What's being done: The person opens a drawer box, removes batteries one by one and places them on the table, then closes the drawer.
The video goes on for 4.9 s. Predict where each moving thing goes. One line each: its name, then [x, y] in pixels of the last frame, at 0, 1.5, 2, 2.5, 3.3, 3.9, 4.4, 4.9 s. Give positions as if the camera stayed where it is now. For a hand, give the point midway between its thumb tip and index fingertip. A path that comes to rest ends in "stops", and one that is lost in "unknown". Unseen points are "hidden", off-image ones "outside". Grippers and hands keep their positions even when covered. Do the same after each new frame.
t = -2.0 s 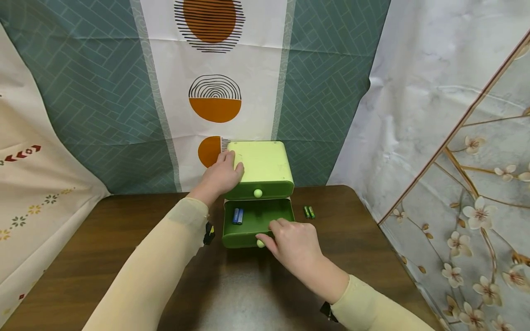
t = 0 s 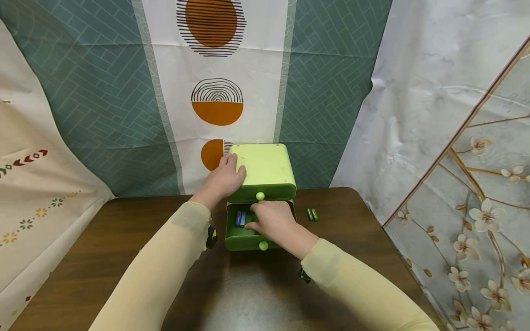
blue battery: [243, 219] [243, 219] [243, 219] [243, 218] [244, 220] [249, 220] [252, 218] [258, 217]

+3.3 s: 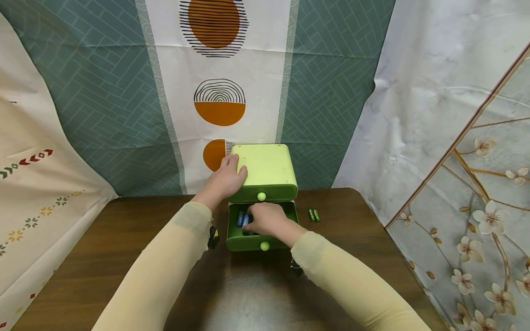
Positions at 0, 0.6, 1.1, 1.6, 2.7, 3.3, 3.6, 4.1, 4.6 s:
blue battery: [246, 220] [250, 220] [254, 218] [260, 217] [286, 216] [305, 216] [313, 217] [320, 224] [319, 230]
right hand: [245, 228] [246, 224] [250, 222] [256, 220] [283, 220] [302, 220] [310, 220] [318, 226] [317, 232]

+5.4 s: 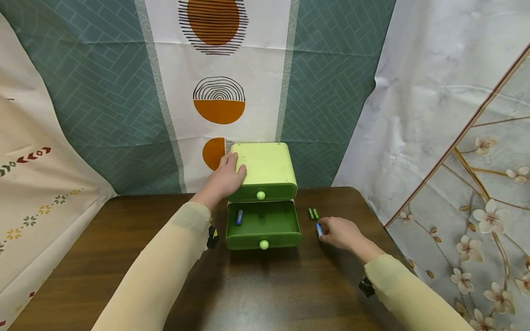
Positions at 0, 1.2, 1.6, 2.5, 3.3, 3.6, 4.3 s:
right hand: [317, 232] [315, 234] [315, 233] [319, 231] [305, 206] [295, 206] [271, 211]

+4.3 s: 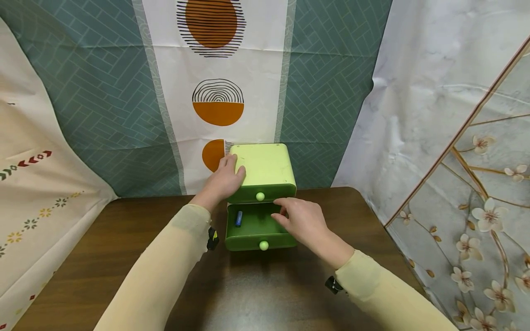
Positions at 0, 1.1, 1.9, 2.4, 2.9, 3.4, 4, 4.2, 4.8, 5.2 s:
right hand: [270, 212] [252, 213] [242, 217] [239, 222] [240, 225] stops

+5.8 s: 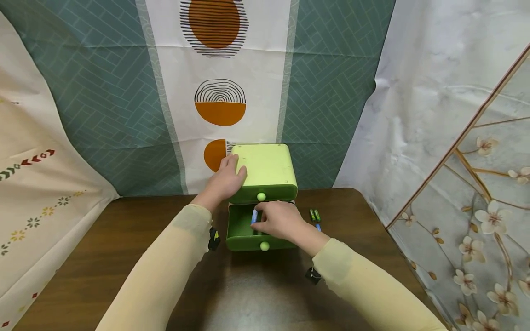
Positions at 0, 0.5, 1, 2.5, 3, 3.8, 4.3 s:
blue battery: [254, 217] [264, 215] [274, 216] [313, 214] [322, 215] [331, 224] [329, 229]
right hand: [250, 219] [259, 217] [271, 219] [311, 219] [319, 219] [329, 226] [328, 231]

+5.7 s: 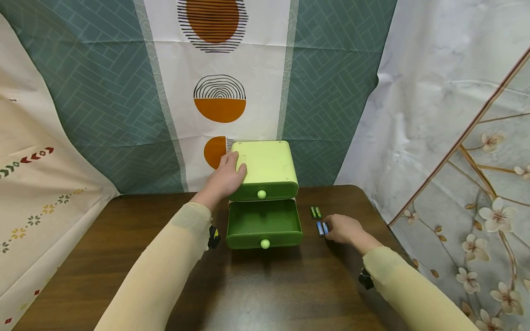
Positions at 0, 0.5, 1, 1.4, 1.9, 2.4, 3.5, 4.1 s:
right hand: [324, 230] [323, 230] [322, 229] [324, 228] [323, 222] [315, 218] [293, 230] [281, 237]

